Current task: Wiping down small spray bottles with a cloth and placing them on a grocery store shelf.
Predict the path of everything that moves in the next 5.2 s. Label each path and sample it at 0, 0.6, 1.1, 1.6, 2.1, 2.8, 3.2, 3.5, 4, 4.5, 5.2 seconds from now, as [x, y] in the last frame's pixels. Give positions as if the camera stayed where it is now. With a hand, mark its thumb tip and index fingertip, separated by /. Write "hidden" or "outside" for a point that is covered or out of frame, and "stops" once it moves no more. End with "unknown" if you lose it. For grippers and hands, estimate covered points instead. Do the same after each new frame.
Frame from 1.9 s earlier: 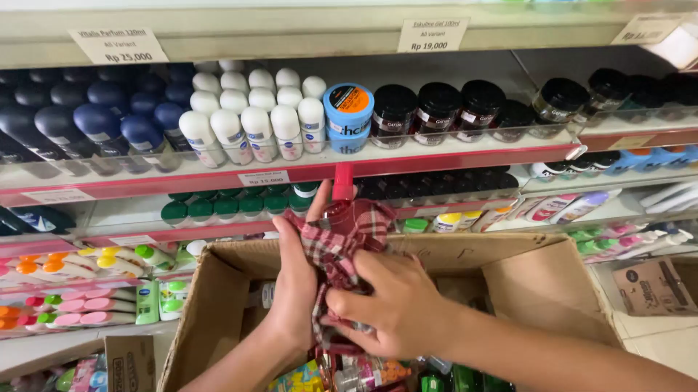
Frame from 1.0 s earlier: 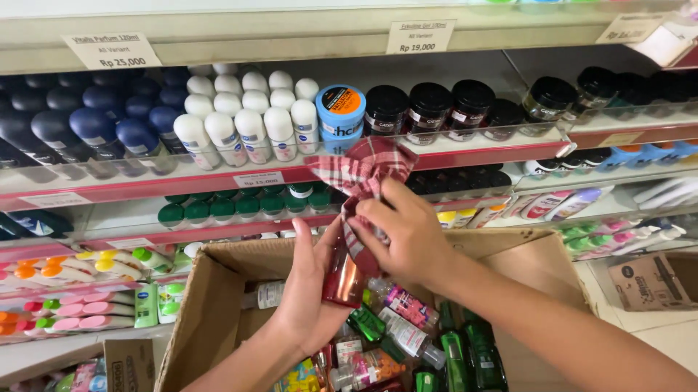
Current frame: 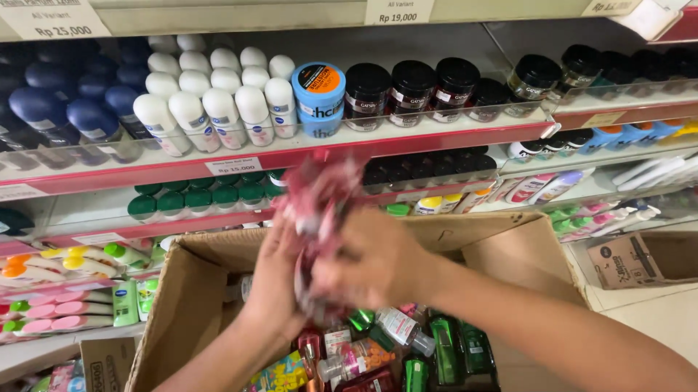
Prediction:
red plaid cloth: [322, 212] [325, 215] [334, 169] [326, 211] [347, 142] [366, 145] [352, 160] [353, 148] [375, 198] [321, 229] [326, 203]
dark red spray bottle: hidden [324, 209] [334, 261] [336, 264] [337, 267] [338, 256] [331, 270] [339, 265] [340, 256] [300, 173] hidden
left hand: [295, 218]/[302, 194] [297, 208]/[319, 189] [306, 220]/[337, 214] [310, 221]/[342, 209] [319, 221]/[337, 208] [324, 212]/[340, 210] [317, 214]/[338, 192] [331, 219]/[354, 207] [359, 258]/[349, 195] [282, 201]/[305, 159] [310, 227]/[338, 217]
right hand: [318, 287]/[324, 273] [301, 309]/[307, 292] [327, 208]/[340, 199] [306, 301]/[309, 285] [333, 208]/[339, 193] [349, 188]/[359, 171] [339, 212]/[343, 200] [353, 184]/[357, 175] [364, 172]/[357, 146] [300, 299]/[282, 242] [312, 291]/[283, 226]

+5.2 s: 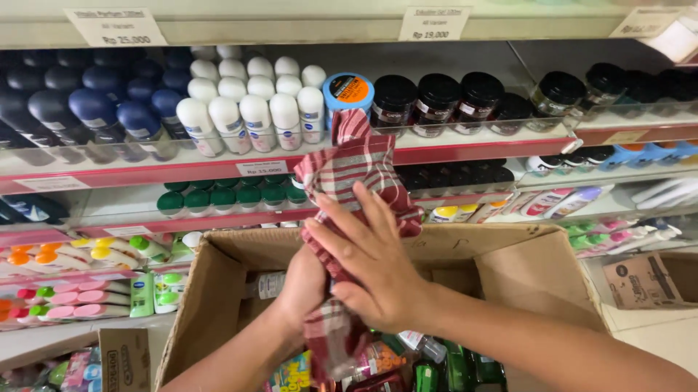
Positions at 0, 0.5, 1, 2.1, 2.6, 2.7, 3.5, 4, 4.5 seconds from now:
red plaid cloth: [351, 207] [312, 216] [361, 210] [560, 172] [529, 137] [521, 130] [429, 155] [424, 124] [399, 231]
left hand: [331, 231]/[357, 223] [309, 226]/[327, 220] [267, 194]/[303, 197] [422, 306]/[416, 233] [285, 124]/[279, 120] [254, 116]/[244, 111] [252, 93]/[260, 80] [221, 12]/outside [195, 243]/[196, 240]
right hand: [335, 290]/[311, 227] [358, 255]/[347, 202] [455, 132]/[437, 121] outside outside outside outside outside [642, 211]/[629, 208]

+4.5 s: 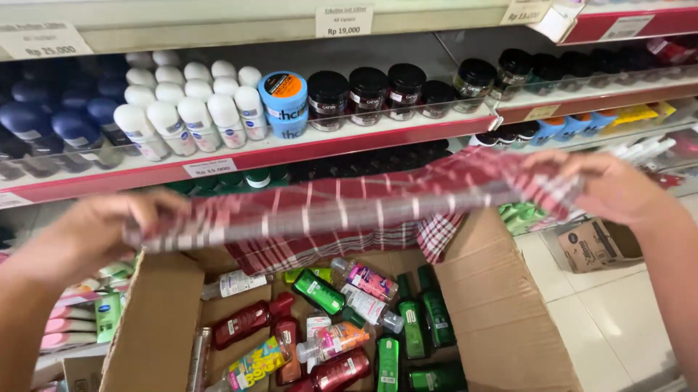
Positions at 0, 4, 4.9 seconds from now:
red plaid cloth: [349, 216] [310, 152] [324, 253]
left hand: [149, 243]/[148, 239] [82, 30]/[89, 42] [309, 229]/[312, 204]
right hand: [562, 180]/[550, 178] [556, 28]/[547, 22] [354, 190]/[347, 181]

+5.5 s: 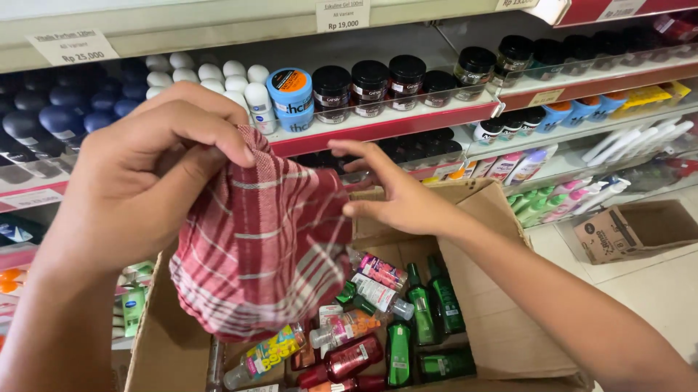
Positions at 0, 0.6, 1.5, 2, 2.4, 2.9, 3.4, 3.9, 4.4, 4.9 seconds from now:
red plaid cloth: [265, 240] [257, 216] [294, 209] [291, 242] [296, 242] [324, 206] [316, 186] [330, 193] [355, 232] [321, 204]
left hand: [221, 156]/[241, 157] [172, 135]/[160, 139] [148, 129]/[147, 120] [231, 169]/[242, 169] [237, 171]/[250, 168] [204, 150]/[206, 143] [194, 142]/[193, 138] [208, 147]/[218, 146] [365, 235]/[346, 194] [278, 179]/[276, 158]
right hand: [345, 217]/[331, 158] [372, 253]/[349, 244] [427, 217]/[437, 206] [393, 282]/[382, 279] [398, 279]/[397, 283] [446, 167]/[440, 164] [458, 148]/[454, 139] [454, 109]/[459, 106] [381, 197]/[369, 188] [369, 235]/[371, 131]

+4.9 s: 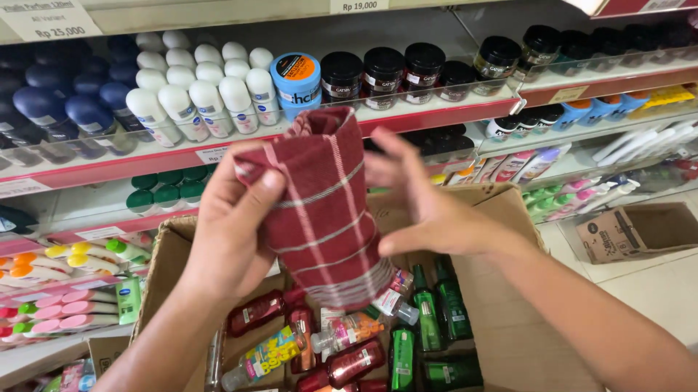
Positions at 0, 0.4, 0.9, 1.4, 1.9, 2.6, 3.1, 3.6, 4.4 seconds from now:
red plaid cloth: [325, 207] [355, 217] [339, 232] [341, 284] [329, 242] [355, 171] [364, 166] [314, 240] [327, 201]
dark red spray bottle: [262, 309] [262, 309] [262, 309] [262, 309] [265, 306] [333, 258] [360, 250] [333, 210] hidden
left hand: [279, 178]/[277, 155] [306, 204]/[272, 129] [334, 242]/[333, 167] [297, 304]/[284, 275] [284, 304]/[277, 306] [309, 224]/[347, 208] [334, 222]/[358, 204] [311, 218]/[356, 203] [296, 187]/[336, 171]
right hand: [377, 241]/[382, 126] [394, 195]/[397, 188] [384, 237]/[386, 205] [356, 278]/[328, 254] [362, 240]/[332, 211] [334, 236]/[321, 183] [351, 221]/[337, 177] [327, 293]/[304, 245] [337, 288]/[297, 232]

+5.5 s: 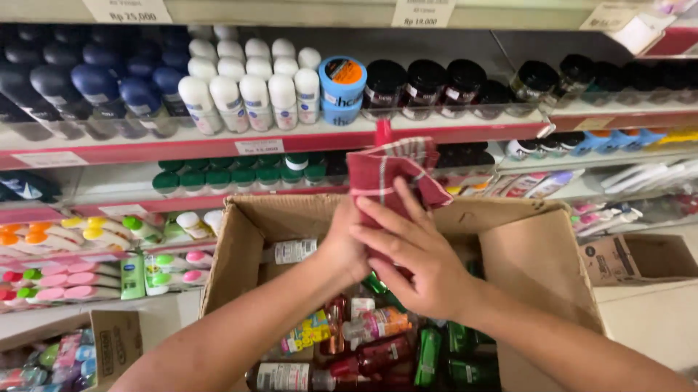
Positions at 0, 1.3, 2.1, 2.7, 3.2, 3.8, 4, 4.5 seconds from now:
red plaid cloth: [393, 185] [384, 323] stops
dark red spray bottle: [383, 163] [410, 112] outside outside outside outside outside outside
left hand: [374, 186]/[399, 187] [433, 115]/[435, 57] outside outside outside outside outside outside
right hand: [380, 252]/[364, 217] [455, 103]/[457, 53] [430, 40]/outside [430, 37]/outside [439, 19]/outside [439, 20]/outside stops

